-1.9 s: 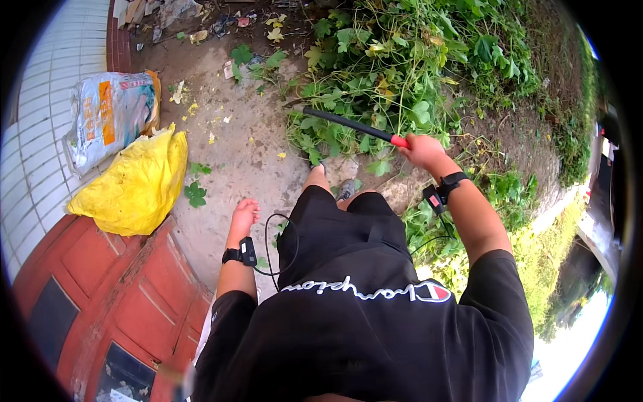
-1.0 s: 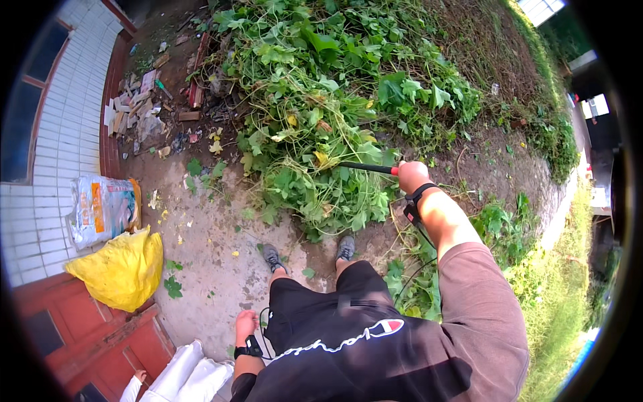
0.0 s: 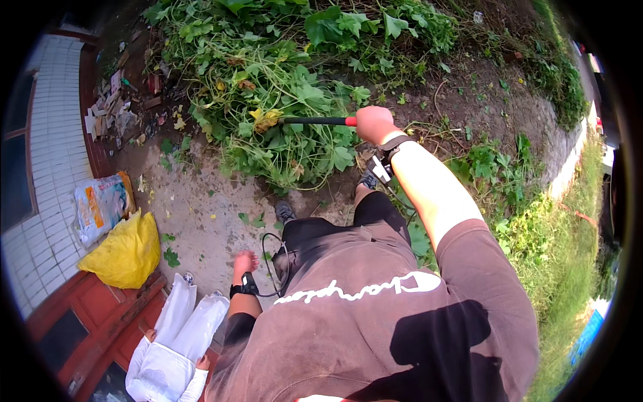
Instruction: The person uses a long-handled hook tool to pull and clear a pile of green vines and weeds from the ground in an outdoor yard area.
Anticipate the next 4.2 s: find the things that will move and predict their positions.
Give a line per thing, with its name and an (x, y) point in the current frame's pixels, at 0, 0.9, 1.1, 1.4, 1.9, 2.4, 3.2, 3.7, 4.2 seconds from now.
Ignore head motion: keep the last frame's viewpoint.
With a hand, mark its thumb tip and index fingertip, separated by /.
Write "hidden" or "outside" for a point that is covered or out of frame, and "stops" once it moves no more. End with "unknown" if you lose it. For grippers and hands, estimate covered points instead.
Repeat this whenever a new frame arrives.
long black sickle with red grip: (320, 121) (434, 33) outside outside (463, 9) (457, 7) (458, 4) outside outside
tangled pile of green vines: (276, 121) (380, 30) (407, 12) outside (410, 28) (396, 29) (383, 8) (334, 36) (334, 36)
left hand: (251, 252)/(254, 251) (384, 114)/(384, 116) (403, 89)/(404, 91) (449, 110)/(448, 112) (496, 151)/(494, 152) (464, 202)/(463, 203) (483, 201)/(484, 200) (456, 94)/(453, 94) (431, 161)/(431, 160)
right hand: (365, 128)/(365, 126) (465, 44)/(461, 40) (480, 1)/outside unknown

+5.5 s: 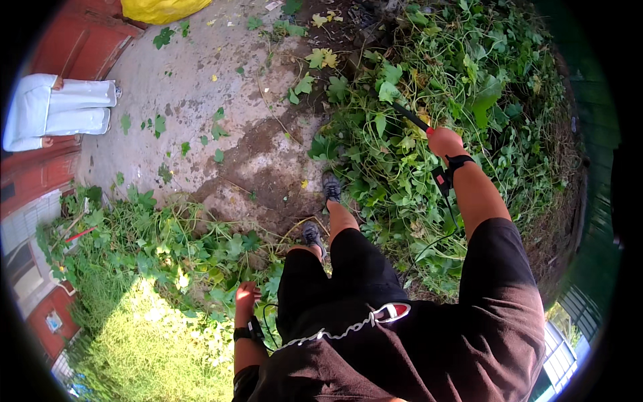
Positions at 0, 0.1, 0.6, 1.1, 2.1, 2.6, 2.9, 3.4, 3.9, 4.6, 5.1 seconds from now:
long black sickle with red grip: (413, 119) (433, 128) (531, 198) (486, 178) (446, 128) (411, 29) outside (461, 43) (485, 116) (496, 105) (428, 44)
tangled pile of green vines: (427, 141) (426, 144) (441, 171) (435, 156) (453, 146) (453, 146) (453, 146) (469, 89) (480, 126) (469, 82) (460, 76)
left hand: (253, 285)/(255, 283) (246, 250)/(249, 248) (270, 219)/(273, 219) (208, 244)/(210, 241) (195, 161)/(196, 162) (222, 94)/(223, 96) (243, 19)/(246, 21) (200, 38)/(200, 41) (299, 33)/(300, 37) (246, 27)/(246, 31) (180, 62)/(180, 64)
right hand: (432, 137)/(437, 140) (456, 149)/(463, 152) (536, 244)/(538, 252) (476, 218)/(474, 227) (424, 177)/(409, 191) (407, 74)/(401, 92) (432, 16)/(426, 26) (450, 64)/(443, 73) (461, 169)/(447, 177) (458, 129)/(443, 132) (404, 53)/(390, 60)

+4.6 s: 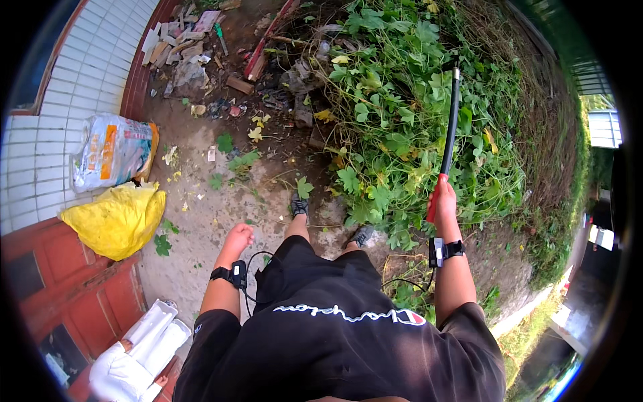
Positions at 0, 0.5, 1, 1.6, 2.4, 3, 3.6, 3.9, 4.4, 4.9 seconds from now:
long black sickle with red grip: (452, 126) (366, 112) (412, 164) (452, 168) (512, 195) (516, 202) (529, 242) (536, 243) (555, 245) (538, 226)
tangled pile of green vines: (422, 126) (410, 119) (451, 169) (469, 183) (481, 182) (502, 203) (511, 250) (515, 252) (531, 255) (499, 233)
left hand: (250, 229)/(253, 231) (226, 278)/(227, 278) (264, 261)/(265, 259) (325, 274)/(324, 273) (364, 313)/(364, 312) (412, 314)/(411, 311) (434, 345)/(433, 344) (441, 349)/(442, 347) (464, 337)/(464, 338) (459, 333)/(460, 333)
right hand: (444, 177)/(436, 187) (360, 140)/(356, 154) (407, 197)/(399, 210) (442, 211)/(444, 209) (512, 230)/(512, 228) (507, 229)/(508, 227) (518, 258)/(520, 258) (524, 258)/(526, 258) (549, 263)/(549, 261) (534, 241)/(534, 242)

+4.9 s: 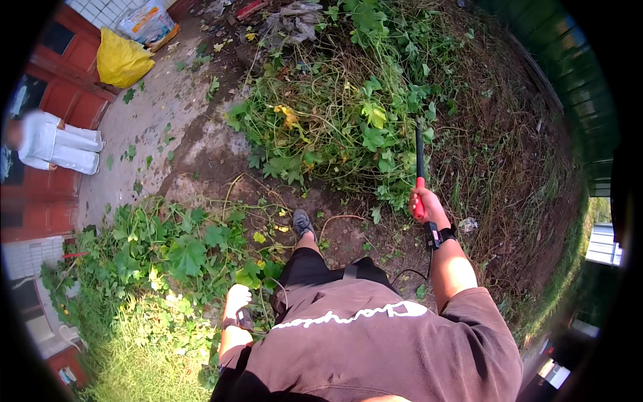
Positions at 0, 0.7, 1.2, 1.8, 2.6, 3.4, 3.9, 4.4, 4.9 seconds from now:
long black sickle with red grip: (420, 157) (405, 38) (371, 59) (379, 105) (438, 219) (308, 40) (359, 123) (431, 168) (401, 179)
tangled pile of green vines: (327, 121) (328, 104) (330, 96) (356, 112) (340, 120) (340, 120) (334, 119) (361, 129) (353, 131)
left hand: (245, 288)/(246, 289) (237, 275)/(240, 274) (241, 274)/(242, 273) (228, 291)/(231, 291) (294, 232)/(295, 232) (238, 267)/(240, 267) (253, 279)/(255, 280) (290, 286)/(292, 286) (282, 356)/(284, 356)
right hand: (413, 188)/(416, 193) (394, 65)/(396, 67) (363, 95)/(364, 97) (359, 155)/(362, 155) (426, 272)/(428, 271) (326, 70)/(333, 79) (377, 153)/(386, 162) (440, 206)/(443, 212) (412, 217)/(413, 218)

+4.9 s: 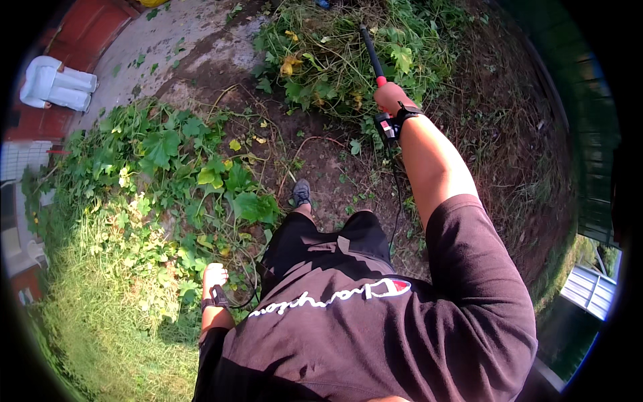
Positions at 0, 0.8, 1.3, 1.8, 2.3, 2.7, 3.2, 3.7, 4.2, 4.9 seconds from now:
long black sickle with red grip: (373, 55) (445, 140) (414, 136) (424, 149) (411, 147) (418, 147) (461, 215) (430, 220) (487, 270) (400, 251)
tangled pile of green vines: (347, 60) (374, 76) (364, 85) (352, 94) (374, 116) (354, 95) (379, 103) (373, 123) (392, 131) (377, 150)
left hand: (219, 261)/(221, 262) (288, 253)/(289, 255) outside outside outside/(357, 401) (361, 316)/(361, 311) (266, 328)/(267, 329) (324, 278)/(324, 276) (376, 308)/(373, 306) (386, 286)/(380, 282)
right hand: (382, 97)/(384, 101) (445, 195)/(447, 188) (412, 185)/(414, 177) (425, 192)/(425, 187) (411, 189)/(413, 184) (418, 196)/(419, 189) (449, 263)/(454, 254) (437, 260)/(439, 253) (474, 295)/(476, 288) (402, 289)/(400, 281)

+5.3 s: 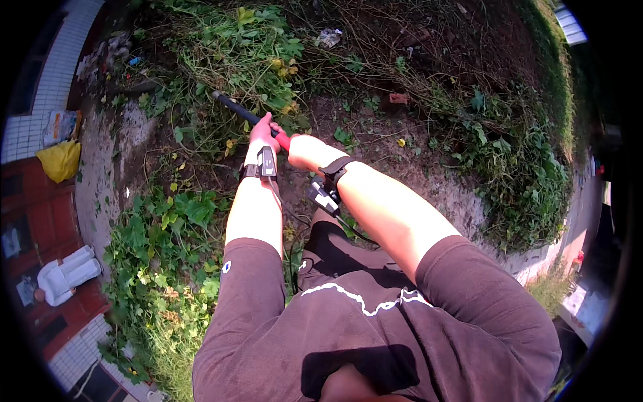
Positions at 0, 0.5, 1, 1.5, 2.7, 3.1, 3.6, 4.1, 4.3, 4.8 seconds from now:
long black sickle with red grip: (246, 115) (305, 132) (428, 194) (453, 180) (593, 223) (555, 213) (532, 223) (511, 175) (508, 151) (390, 57)
tangled pile of green vines: (231, 70) (349, 79) (446, 143) (467, 124) (579, 202) (552, 196) (472, 117) (472, 117) (472, 117) hidden
left hand: (269, 113)/(270, 122) (304, 121)/(310, 140) (410, 178)/(417, 194) (437, 166)/(438, 178) (592, 237)/(590, 240) (464, 264)/(458, 264) (436, 296)/(436, 296) (413, 297)/(413, 297) (406, 295)/(410, 296) (352, 289)/(354, 289)
right hand: (297, 159)/(295, 152) (352, 195)/(339, 170) (454, 232)/(446, 217) (476, 214)/(468, 201) (585, 262)/(587, 259) (551, 245)/(552, 243) (552, 242)/(553, 236) (527, 221)/(528, 214) (523, 208)/(523, 202) (400, 92)/(406, 92)

